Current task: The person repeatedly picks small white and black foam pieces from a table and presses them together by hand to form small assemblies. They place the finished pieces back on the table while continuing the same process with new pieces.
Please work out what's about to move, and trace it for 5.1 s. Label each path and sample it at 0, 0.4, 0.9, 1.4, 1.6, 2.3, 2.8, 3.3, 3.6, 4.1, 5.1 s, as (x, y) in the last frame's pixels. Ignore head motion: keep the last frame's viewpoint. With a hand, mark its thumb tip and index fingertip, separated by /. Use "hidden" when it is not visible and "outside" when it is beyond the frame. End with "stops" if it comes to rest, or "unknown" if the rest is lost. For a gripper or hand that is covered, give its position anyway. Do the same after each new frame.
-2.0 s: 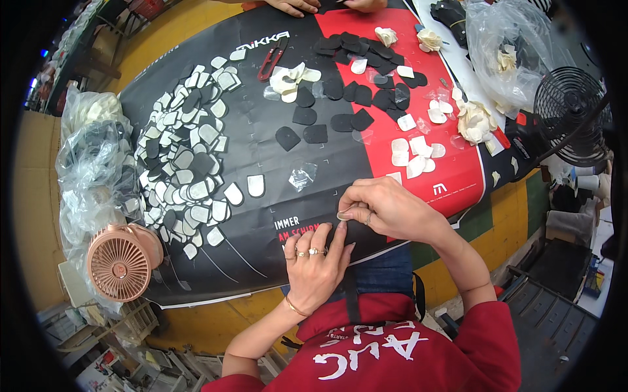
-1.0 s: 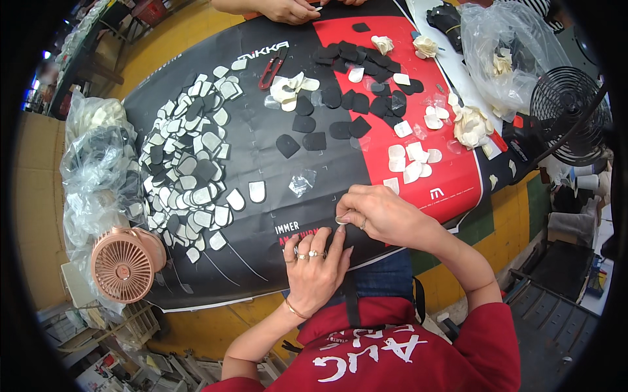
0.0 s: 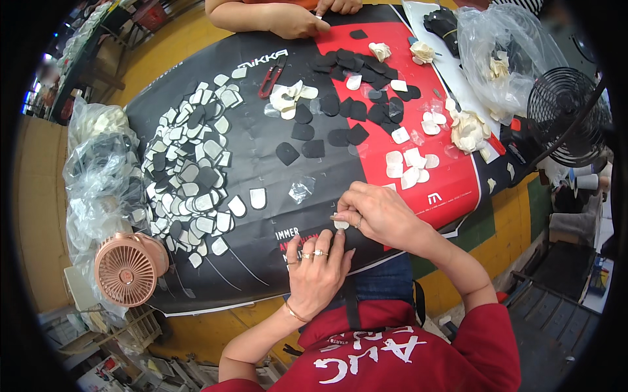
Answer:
black foam piece: (286, 153) (286, 153) (286, 153) (283, 146) (277, 160) (347, 204) (348, 204) (351, 202) (341, 213) stops
white foam piece: hidden hidden hidden hidden hidden hidden (368, 242) (389, 217) (365, 221) (344, 211) (339, 213)
left hand: (345, 252)/(340, 232) (346, 250)/(339, 231) (248, 225)/(225, 209) (280, 154)/(269, 138) (281, 167)/(270, 157) (338, 215)/(335, 194) (361, 246)/(360, 240) (351, 211)/(354, 194) (346, 220)/(330, 209) (332, 240)/(331, 218) (329, 242)/(332, 219)
right hand: (336, 216)/(347, 210) (340, 212)/(343, 201) (362, 202)/(363, 191) (363, 203)/(365, 193) (374, 205)/(381, 194) (377, 186)/(386, 184) (372, 235)/(370, 218) (393, 216)/(391, 208) (372, 219)/(370, 211) (345, 207)/(347, 204) (342, 212)/(344, 205)

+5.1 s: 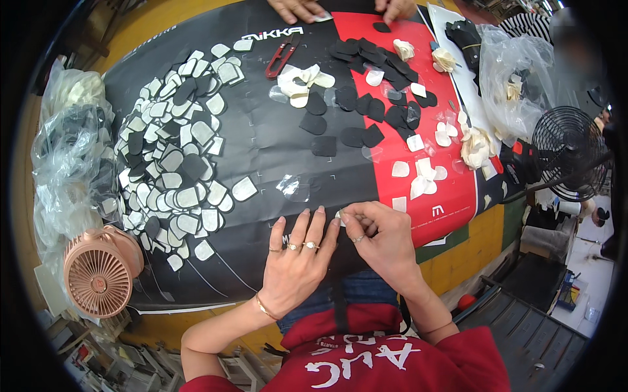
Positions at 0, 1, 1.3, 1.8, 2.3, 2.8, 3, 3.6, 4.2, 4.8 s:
black foam piece: (341, 220) (277, 217) hidden hidden hidden hidden hidden hidden hidden hidden
white foam piece: (341, 218) (276, 217) hidden hidden hidden hidden hidden hidden hidden hidden
black foam piece: (324, 146) (324, 146) (324, 146) (350, 203) (344, 219) (343, 224) (341, 223) (352, 218) stops
white foam piece: (399, 204) (399, 204) (399, 204) (395, 219) (363, 225) (351, 223) (347, 221) (356, 260) (358, 244) (355, 221)
left hand: (325, 246)/(332, 223) (281, 255)/(268, 226) (265, 240)/(248, 209) (350, 242)/(348, 208) (339, 255)/(335, 226) (353, 264)/(340, 231) (350, 264)/(338, 232) (328, 259)/(327, 235) (348, 254)/(352, 239) (337, 233)/(338, 224)
right hand: (344, 217)/(347, 209) (400, 201)/(409, 191) (391, 208)/(400, 195) (395, 219)/(398, 201) (368, 228)/(370, 218) (359, 222)/(358, 214) (356, 222)/(357, 213) (364, 266)/(362, 260) (364, 244)/(357, 237) (366, 237)/(373, 224)

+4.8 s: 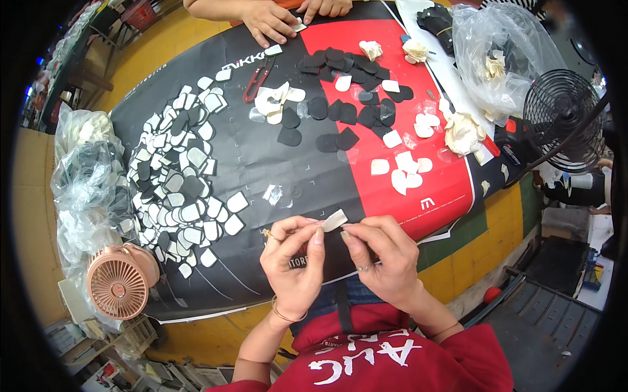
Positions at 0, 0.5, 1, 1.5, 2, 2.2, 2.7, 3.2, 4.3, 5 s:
black foam piece: (335, 219) (335, 219) (335, 219) (335, 219) (331, 223) (330, 222) (329, 223) (332, 220) (234, 218) (290, 145)
white foam piece: (334, 220) (344, 213) (341, 241) (342, 226) (330, 224) (330, 223) (330, 223) (332, 218) (234, 218) (290, 145)
black foam piece: (289, 137) (289, 137) (289, 137) (289, 137) (289, 137) (289, 137) (289, 137) (289, 137) (289, 137) (325, 209)
black foam piece: (290, 119) (290, 119) (290, 119) (290, 119) (290, 119) (290, 119) (290, 119) (290, 119) (290, 119) (345, 228)
left hand: (321, 234)/(321, 225) (335, 233)/(338, 222) (318, 252)/(330, 248) (320, 249)/(325, 239) (324, 248)/(329, 233) (326, 249)/(326, 233) (326, 248)/(327, 232) (326, 248)/(329, 228) (247, 249)/(232, 229) (319, 232)/(322, 208)
right hand: (346, 236)/(351, 223) (352, 235)/(352, 222) (376, 207)/(386, 203) (350, 230)/(348, 224) (337, 221)/(341, 217) (337, 220)/(342, 217) (336, 217)/(341, 216) (336, 219)/(350, 218) (313, 201)/(317, 180) (339, 245)/(330, 223)

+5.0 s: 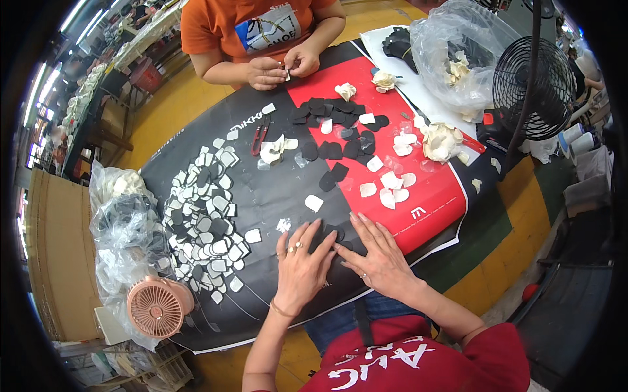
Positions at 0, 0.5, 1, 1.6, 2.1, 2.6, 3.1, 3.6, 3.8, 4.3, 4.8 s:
black foam piece: (329, 233) (329, 246) (320, 237) hidden hidden hidden hidden (305, 249) (305, 249) (305, 249) (309, 254)
black foam piece: (344, 245) (353, 230) (343, 233) stops
black foam piece: (328, 181) (328, 181) (328, 181) (334, 197) (332, 221) stops
black foam piece: (339, 172) (339, 172) (339, 172) (338, 182) (325, 208) stops
white foam piece: (400, 195) (400, 195) (400, 195) (400, 195) (400, 195) (399, 195) (397, 195) (384, 214) (360, 249) (352, 271) (349, 258)
left hand: (329, 255)/(329, 234) (323, 266)/(329, 253) (317, 249)/(316, 232) (325, 245)/(317, 222) (342, 254)/(338, 232) (344, 258)/(340, 238) (347, 257)/(348, 242) (349, 255)/(351, 245) (347, 245)/(364, 247) (350, 275)/(344, 272) (328, 268)/(323, 252)
right hand: (348, 264)/(337, 245) (367, 245)/(349, 235) (342, 201)/(346, 182) (350, 203)/(340, 186) (398, 199)/(399, 190) (404, 195)/(415, 196) (397, 204)/(410, 194) (388, 220)/(392, 214) (371, 254)/(371, 247) (359, 278)/(353, 265) (358, 256)/(357, 250)

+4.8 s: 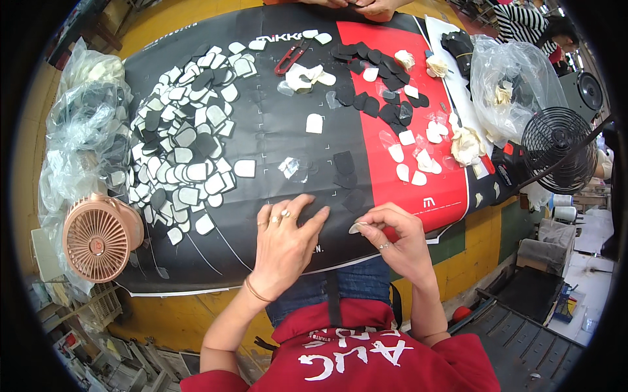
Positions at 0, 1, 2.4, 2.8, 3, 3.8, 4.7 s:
black foam piece: (316, 211) (316, 222) (318, 218) (320, 215) (306, 212) (248, 199) (248, 199)
white foam piece: (356, 227) (322, 218) (320, 216) (320, 214) (317, 217) (248, 199) (248, 199)
white foam piece: (402, 172) (402, 172) (402, 172) (402, 172) (402, 172) (398, 176) (364, 219)
left hand: (318, 230)/(320, 211) (306, 241)/(311, 226) (305, 248)/(314, 224) (304, 243)/(314, 224) (301, 241)/(313, 224) (307, 240)/(306, 218) (358, 232)/(359, 225)
right hand: (362, 227)/(360, 220) (326, 215)/(326, 209) (326, 213)/(334, 211) (325, 207)/(339, 196) (324, 203)/(337, 186) (394, 183)/(402, 173) (368, 226)/(366, 213)

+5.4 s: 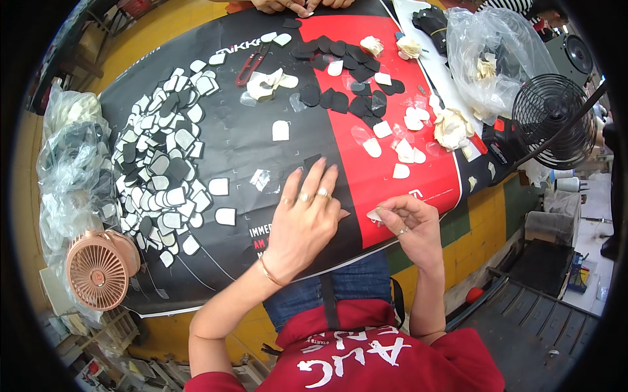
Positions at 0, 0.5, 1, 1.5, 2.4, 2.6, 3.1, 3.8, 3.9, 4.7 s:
black foam piece: (332, 205) (330, 208) (326, 218) stops
white foam piece: (375, 215) (347, 218) (331, 216) stops
left hand: (338, 210)/(327, 207) (327, 231)/(325, 221) (321, 242)/(318, 226) (323, 243)/(317, 227) (319, 244)/(319, 223) stops
right hand: (379, 212)/(376, 204) (351, 215)/(352, 210) (334, 212)/(337, 207) (332, 212)/(334, 210) (332, 215)/(332, 202) (331, 215)/(337, 190) (337, 213)/(340, 206) (330, 212)/(334, 206) (330, 212)/(334, 207) (331, 214)/(336, 211)

